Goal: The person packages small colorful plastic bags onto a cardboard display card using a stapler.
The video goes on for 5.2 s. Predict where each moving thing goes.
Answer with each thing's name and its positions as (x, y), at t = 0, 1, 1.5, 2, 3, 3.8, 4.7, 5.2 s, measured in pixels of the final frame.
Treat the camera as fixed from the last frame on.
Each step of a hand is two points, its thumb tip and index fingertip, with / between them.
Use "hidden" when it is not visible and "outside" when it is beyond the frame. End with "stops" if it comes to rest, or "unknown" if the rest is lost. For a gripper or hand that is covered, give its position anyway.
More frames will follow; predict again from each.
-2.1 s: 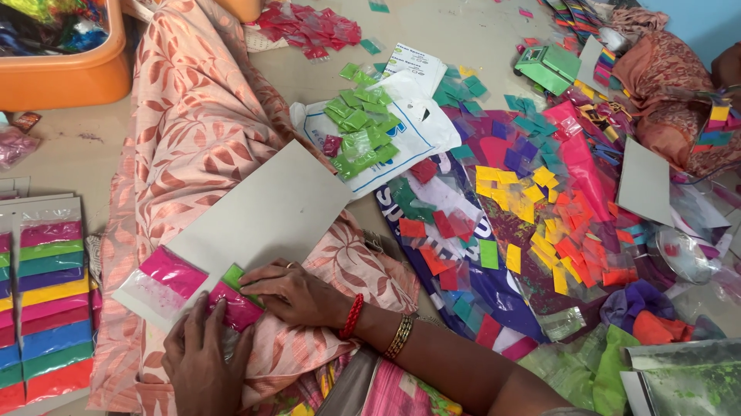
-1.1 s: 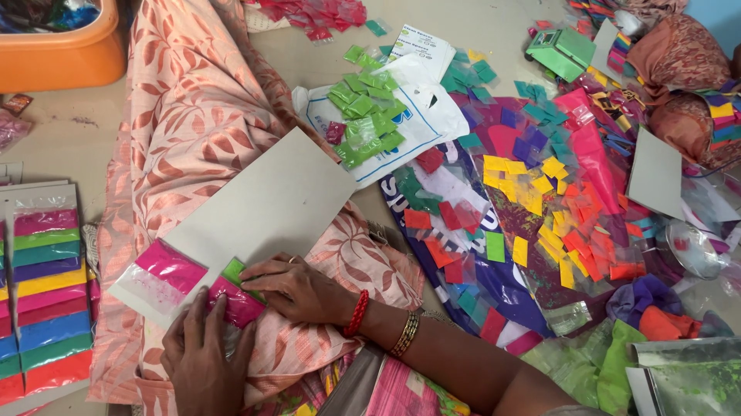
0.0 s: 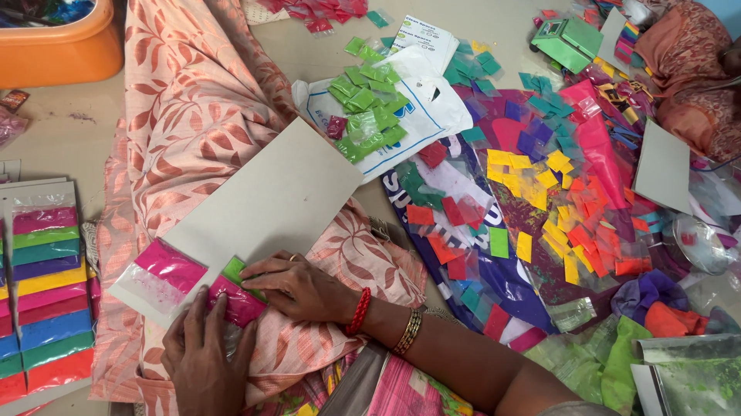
grey cardboard display card: (239, 224) (242, 231) (242, 233) (240, 232) (253, 235) (254, 230) (255, 231) (247, 238)
light green powder packet: (235, 270) (235, 274) (234, 276) (232, 277) (237, 293) (245, 293) (245, 295) (234, 294)
left hand: (254, 326)/(223, 297) (252, 331)/(219, 301) (251, 333)/(218, 302) (249, 333)/(215, 302) (258, 332)/(210, 282) (255, 332)/(225, 301) stops
right hand: (267, 298)/(245, 289) (264, 297)/(243, 290) (265, 299)/(242, 290) (262, 300)/(239, 290) (268, 308)/(242, 298) (262, 304)/(251, 283) (262, 309)/(249, 286) (258, 313)/(239, 294)

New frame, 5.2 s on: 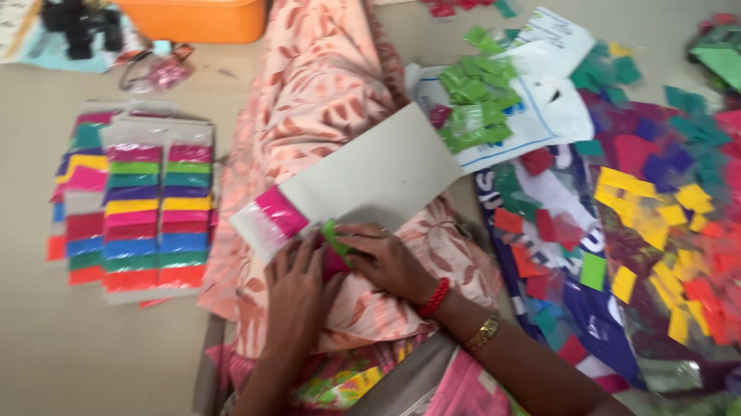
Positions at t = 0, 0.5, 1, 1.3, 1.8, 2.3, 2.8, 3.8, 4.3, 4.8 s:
light green powder packet: (333, 237) (330, 229) (331, 228) (331, 227) (331, 230) (333, 227) (334, 228) (340, 239) (347, 249) (350, 250)
right hand: (350, 259)/(338, 237) (346, 259)/(334, 240) (347, 257)/(336, 240) (347, 257)/(335, 240) (347, 258)/(337, 245) (352, 258)/(340, 243) (353, 258)/(341, 243) (412, 215)/(408, 199) (466, 207)/(462, 196) (454, 205)/(434, 190)

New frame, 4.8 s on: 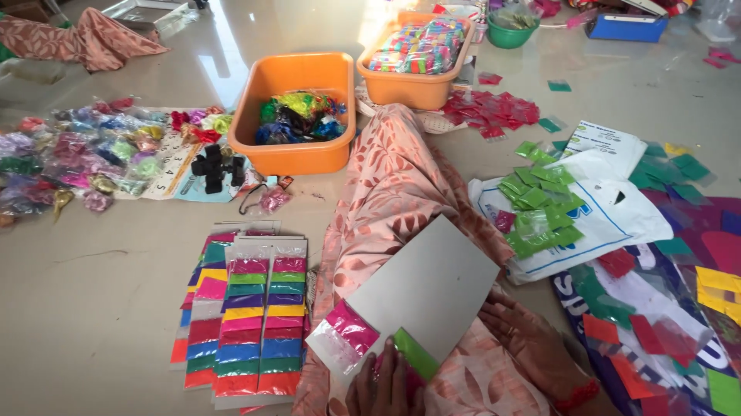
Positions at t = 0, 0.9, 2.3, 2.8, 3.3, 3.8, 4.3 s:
right hand: (508, 305)/(487, 292) (479, 323)/(471, 306) (465, 315)/(452, 310) stops

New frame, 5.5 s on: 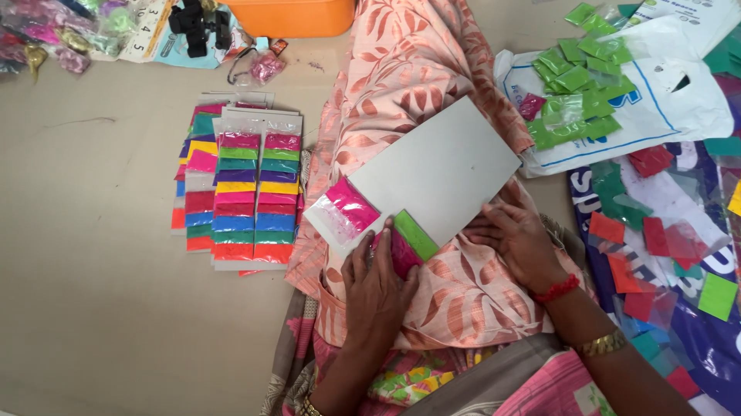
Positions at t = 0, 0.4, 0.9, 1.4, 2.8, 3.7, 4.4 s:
right hand: (488, 210)/(476, 211) (437, 246)/(436, 224) (428, 256)/(424, 231) (432, 250)/(427, 231) (493, 211)/(484, 209) (417, 239)/(417, 226) (419, 236)/(418, 225)

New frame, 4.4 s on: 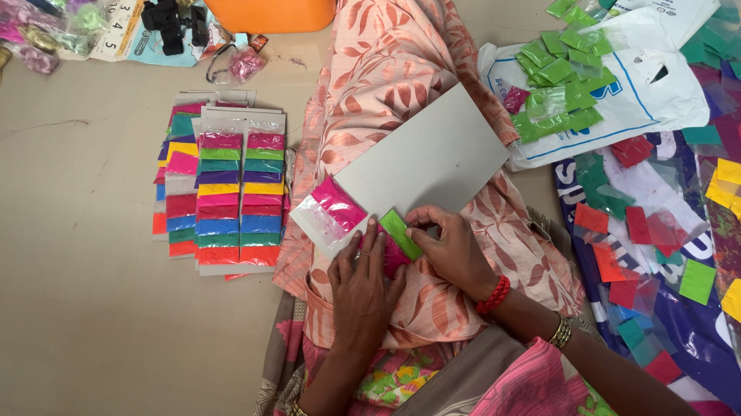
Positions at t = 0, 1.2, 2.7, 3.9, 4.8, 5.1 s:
grey cardboard display card: (404, 178) (398, 182) (389, 189) (388, 192) (386, 187) (388, 185)
orange powder packet: (592, 218) (592, 218) (592, 218) (592, 206) (615, 246) (611, 248)
right hand: (410, 231)/(408, 220) (511, 255)/(504, 229) (566, 302)/(564, 281) (562, 223)/(584, 215) (606, 255)/(617, 254) (596, 254)/(632, 245)

